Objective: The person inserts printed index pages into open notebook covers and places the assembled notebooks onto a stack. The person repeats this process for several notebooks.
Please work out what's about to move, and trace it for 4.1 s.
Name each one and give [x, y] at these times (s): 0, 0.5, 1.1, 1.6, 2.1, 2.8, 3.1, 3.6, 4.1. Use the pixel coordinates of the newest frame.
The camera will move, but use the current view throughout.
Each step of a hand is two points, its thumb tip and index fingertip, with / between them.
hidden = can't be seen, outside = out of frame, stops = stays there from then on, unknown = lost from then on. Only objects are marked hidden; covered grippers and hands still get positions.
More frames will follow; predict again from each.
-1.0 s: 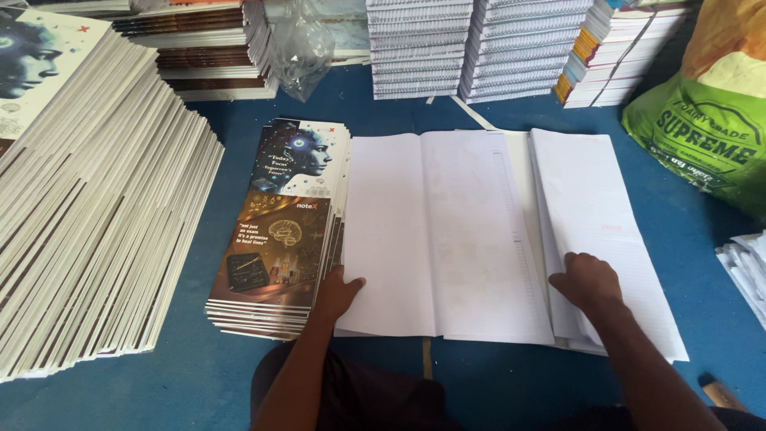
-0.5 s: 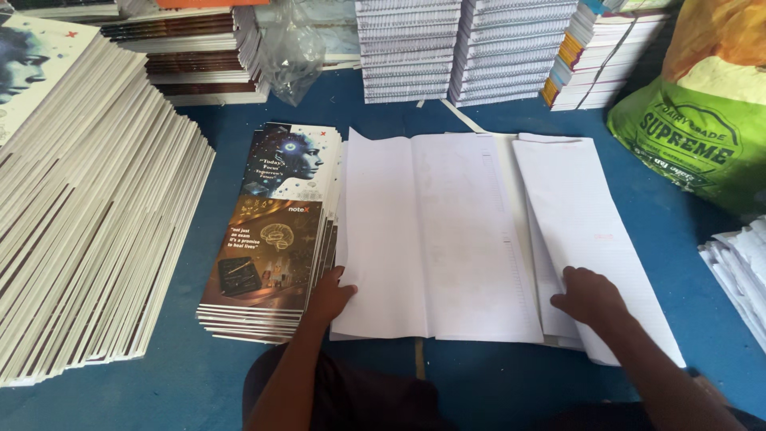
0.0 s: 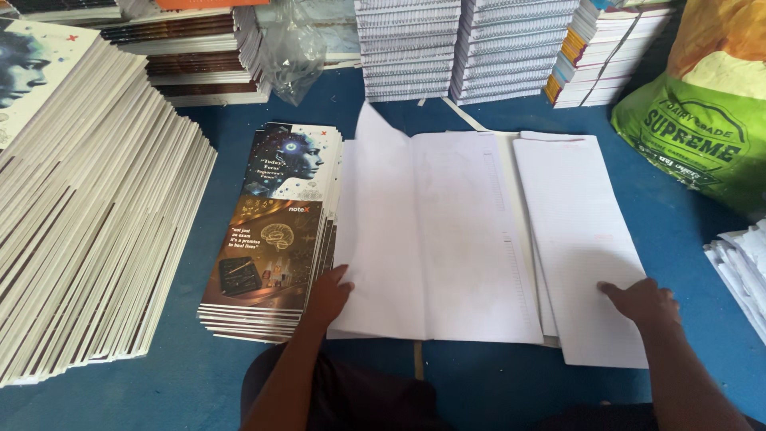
folded bundle of ruled paper: [582, 243] [579, 245] [582, 246] [587, 243] [572, 244] [554, 234] [511, 229] [461, 227] [471, 229]
left hand: [352, 283]/[345, 264] [351, 284]/[351, 280] [351, 287]/[349, 287] [351, 286]/[351, 285] [350, 288]/[350, 288] [345, 269]/[343, 247] [369, 258]/[367, 230] [404, 258]/[401, 239] [441, 290]/[419, 258]
right hand: [598, 287]/[646, 291] [598, 288]/[649, 297] [610, 286]/[663, 295] [626, 266]/[638, 279] [597, 268]/[613, 283] [583, 244]/[588, 235] [537, 243]/[543, 232] [483, 241]/[485, 231] [478, 251]/[482, 244]

